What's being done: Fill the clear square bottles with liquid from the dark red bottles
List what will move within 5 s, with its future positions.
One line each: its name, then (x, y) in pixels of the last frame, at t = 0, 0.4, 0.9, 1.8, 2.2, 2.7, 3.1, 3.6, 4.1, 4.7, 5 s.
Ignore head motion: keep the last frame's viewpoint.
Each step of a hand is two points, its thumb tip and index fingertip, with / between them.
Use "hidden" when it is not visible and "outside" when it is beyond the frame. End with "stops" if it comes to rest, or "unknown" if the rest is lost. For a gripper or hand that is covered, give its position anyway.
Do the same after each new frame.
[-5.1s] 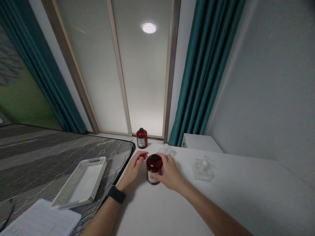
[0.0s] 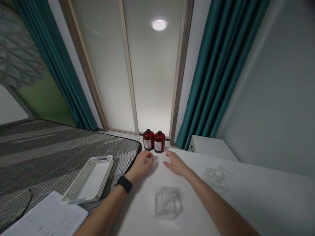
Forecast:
clear square bottle: (167, 202) (167, 202) (170, 194) (170, 184) (171, 184) (171, 183) (172, 183) (170, 182) (169, 180) stops
clear square bottle: (216, 180) (216, 180) (216, 180) (216, 180) (217, 180) (195, 187) (192, 187) (188, 187) (190, 186) (188, 185) (186, 185)
white pump dispenser top: (220, 172) (220, 172) (220, 172) (220, 172) (217, 169) (194, 176) (190, 176) (189, 176) (188, 176) (186, 175) (185, 175)
left hand: (152, 158)/(153, 158) (159, 183)/(161, 176) (165, 205)/(171, 181) (166, 193)/(170, 172) (167, 192)/(170, 171) (164, 190)/(170, 170) (165, 190)/(170, 169) (164, 187)/(163, 167) (172, 187)/(166, 161) (173, 187)/(166, 165) (170, 187)/(164, 166)
right hand: (165, 163)/(163, 150) (174, 175)/(165, 167) (188, 198)/(176, 184) (207, 185)/(198, 174) (224, 179)/(228, 164) (195, 194)/(197, 175) (190, 196)/(190, 176) (196, 199)/(196, 173) (188, 195)/(187, 176) (186, 195)/(189, 173) (187, 197)/(186, 175)

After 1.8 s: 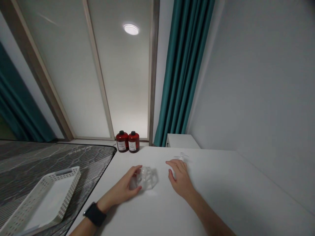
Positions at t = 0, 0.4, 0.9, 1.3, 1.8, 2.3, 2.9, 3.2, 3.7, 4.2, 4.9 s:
clear square bottle: (144, 179) (145, 179) (144, 177) (146, 177) (143, 177) (143, 175) (143, 175) (141, 175) (121, 169) (115, 159) (117, 157)
clear square bottle: (179, 166) (181, 165) (165, 175) (162, 176) (159, 177) (160, 175) (159, 175) (157, 176) (135, 169) (128, 159) (129, 157)
white pump dispenser top: (183, 157) (182, 157) (165, 167) (160, 167) (160, 167) (159, 167) (157, 167) (156, 167) (135, 160) (128, 151) (130, 149)
left hand: (139, 187)/(142, 167) (139, 186)/(142, 167) (137, 185)/(142, 166) (138, 185)/(143, 164) (137, 182)/(136, 164) (145, 181)/(138, 159) (146, 181)/(139, 162) (143, 181)/(137, 163) (122, 175)/(118, 164) (116, 166)/(113, 154) (116, 163)/(115, 151)
right hand: (172, 170)/(165, 163) (186, 163)/(189, 151) (165, 181)/(166, 165) (160, 184)/(160, 167) (165, 184)/(165, 164) (159, 184)/(158, 168) (157, 184)/(160, 165) (158, 185)/(157, 167) (141, 177)/(142, 163) (133, 165)/(133, 152) (135, 162)/(135, 151)

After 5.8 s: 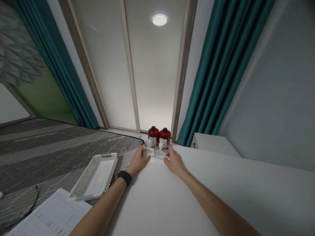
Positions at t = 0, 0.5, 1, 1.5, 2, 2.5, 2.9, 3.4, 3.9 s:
left hand: (149, 156)/(147, 144) (146, 155)/(143, 145) (187, 168)/(189, 167) (195, 188)/(200, 187) (193, 188)/(199, 188) (191, 186)/(198, 187) (192, 185)/(198, 185) (191, 186)/(197, 181) (191, 187)/(197, 182)
right hand: (166, 158)/(166, 146) (168, 160)/(169, 147) (201, 174)/(197, 164) (214, 194)/(207, 189) (214, 196)/(206, 191) (207, 188)/(200, 185) (213, 189)/(205, 181) (211, 193)/(203, 180) (211, 192)/(203, 180)

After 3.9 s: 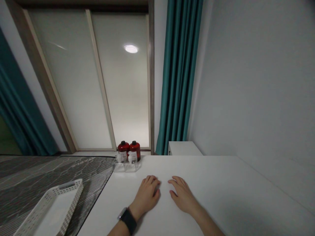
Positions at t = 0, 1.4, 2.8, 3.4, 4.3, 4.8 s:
dark red bottle with black cap: (135, 151) (135, 151) (135, 151) (134, 152) (170, 182) (172, 183)
clear square bottle: (131, 166) (131, 166) (135, 179) (134, 181) (144, 185) (155, 183)
white pump dispenser top: (130, 159) (130, 159) (134, 171) (132, 174) (142, 177) (154, 174)
left hand: (156, 191)/(162, 185) (137, 180)/(139, 182) (135, 184)/(132, 174) (133, 188)/(128, 179) (142, 191)/(139, 183) (154, 189)/(152, 179)
right hand: (173, 191)/(168, 183) (160, 193)/(153, 184) (148, 177)/(142, 166) (131, 149)/(136, 141) (171, 180)/(172, 166) (173, 183)/(172, 169)

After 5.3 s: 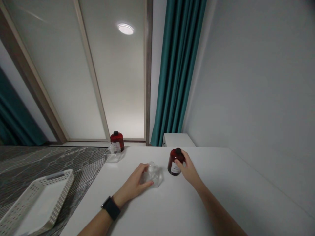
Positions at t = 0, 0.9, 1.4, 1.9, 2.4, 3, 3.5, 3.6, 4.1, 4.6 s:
dark red bottle with black cap: (176, 162) (179, 157) stops
clear square bottle: (153, 176) (154, 175) (153, 177) (153, 181) (154, 181) (157, 184) stops
white pump dispenser top: (152, 167) (152, 168) (151, 169) (152, 171) (153, 171) (157, 175) stops
left hand: (151, 181)/(152, 168) (151, 181)/(152, 169) (149, 177)/(151, 166) (152, 175)/(155, 173) (154, 175)/(155, 173) (157, 188)/(153, 176) stops
right hand: (176, 159)/(178, 149) (168, 174)/(161, 165) (163, 181)/(160, 166) (155, 189)/(155, 170) (156, 191)/(157, 173) (158, 182)/(160, 164) (164, 187)/(162, 160) (163, 187)/(161, 161) (159, 182)/(160, 162) (158, 180)/(161, 161)

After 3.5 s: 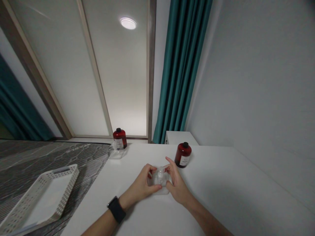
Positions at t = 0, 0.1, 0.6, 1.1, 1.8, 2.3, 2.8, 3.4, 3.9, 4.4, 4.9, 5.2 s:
white pump dispenser top: (160, 172) (161, 172) (160, 172) (161, 172) (161, 171) (161, 173) (161, 171) (171, 164) (174, 163) (175, 163) (174, 163) (178, 161)
right hand: (166, 185)/(165, 158) (165, 185)/(164, 159) (162, 179)/(163, 160) (161, 178)/(164, 158) (160, 179)/(162, 161) (161, 178)/(164, 161) (159, 179)/(161, 164) (169, 167)/(168, 161) (172, 164)/(172, 161) (173, 163)/(173, 159) (173, 163)/(172, 160) (179, 159)/(182, 153)

